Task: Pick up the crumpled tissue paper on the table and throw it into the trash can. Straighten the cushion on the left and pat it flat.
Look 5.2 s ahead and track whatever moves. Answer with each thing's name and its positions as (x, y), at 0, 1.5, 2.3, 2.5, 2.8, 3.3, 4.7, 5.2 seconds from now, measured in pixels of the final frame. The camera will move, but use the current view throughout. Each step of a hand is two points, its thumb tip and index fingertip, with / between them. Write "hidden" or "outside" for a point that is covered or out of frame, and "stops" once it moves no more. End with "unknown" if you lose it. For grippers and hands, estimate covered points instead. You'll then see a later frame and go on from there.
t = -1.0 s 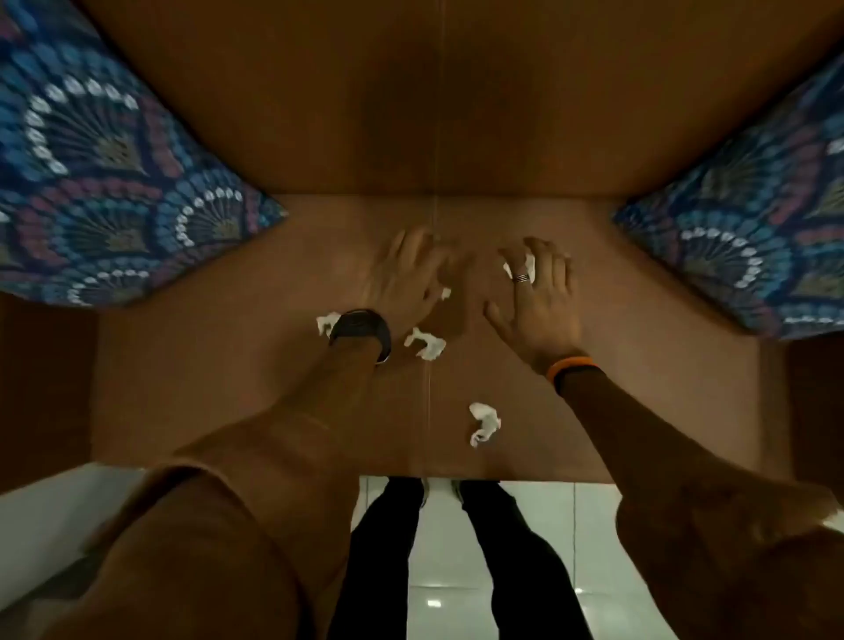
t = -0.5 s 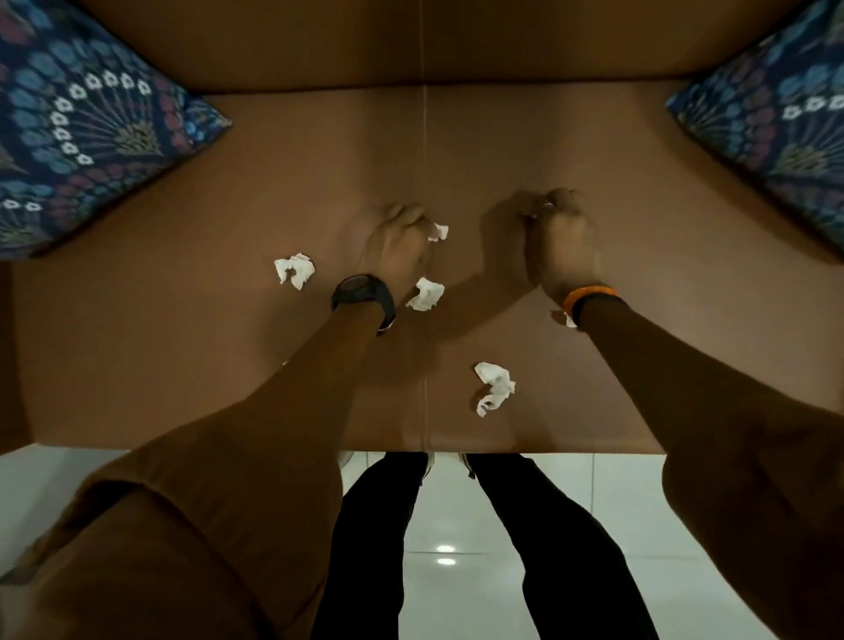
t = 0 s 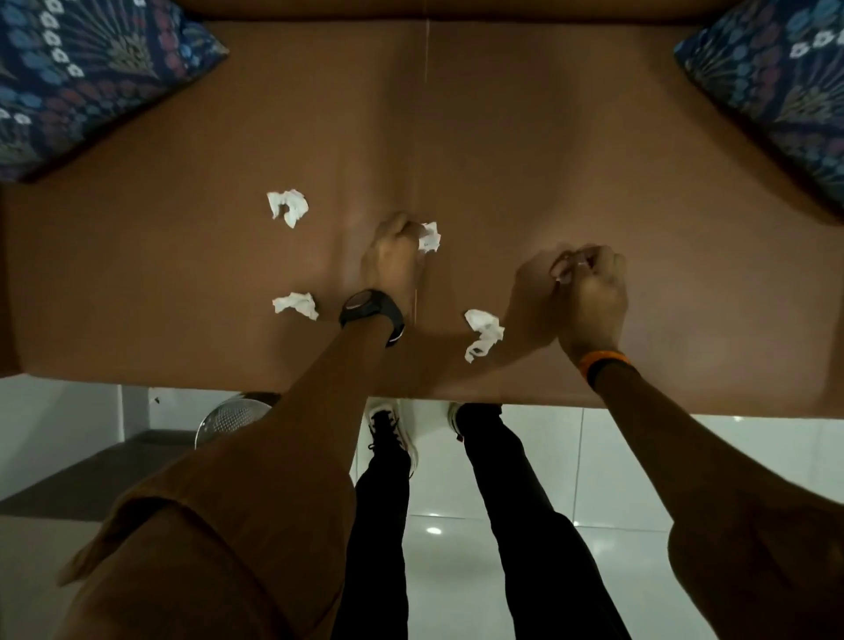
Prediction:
crumpled white tissue: (287, 206) (287, 206) (287, 206) (281, 194) (246, 304) hidden hidden hidden
crumpled white tissue: (297, 305) (297, 305) (276, 300) (254, 266) (214, 330) (246, 444) hidden hidden
blue floral cushion: (86, 73) (86, 73) (86, 73) (86, 73) (86, 73) hidden outside outside
left hand: (414, 252)/(418, 233) (287, 420)/(275, 390) (271, 301)/(283, 288) (247, 272)/(251, 250) (211, 329)/(224, 320) (246, 444)/(243, 431) outside (94, 57)/outside
right hand: (579, 290)/(574, 284) (347, 413)/(331, 408) (351, 270)/(346, 259) (272, 211)/(278, 179) (235, 317)/(230, 318) (249, 457)/(253, 443) (151, 38)/outside (229, 81)/outside

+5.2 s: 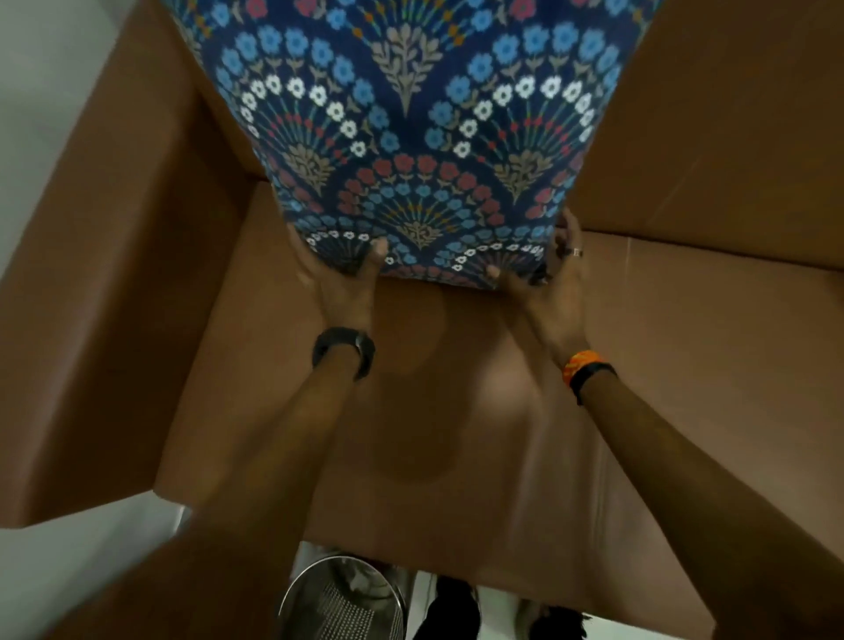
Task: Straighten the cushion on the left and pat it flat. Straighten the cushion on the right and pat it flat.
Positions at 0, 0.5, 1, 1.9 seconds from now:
blue floral cushion: (415, 132) (432, 168) stops

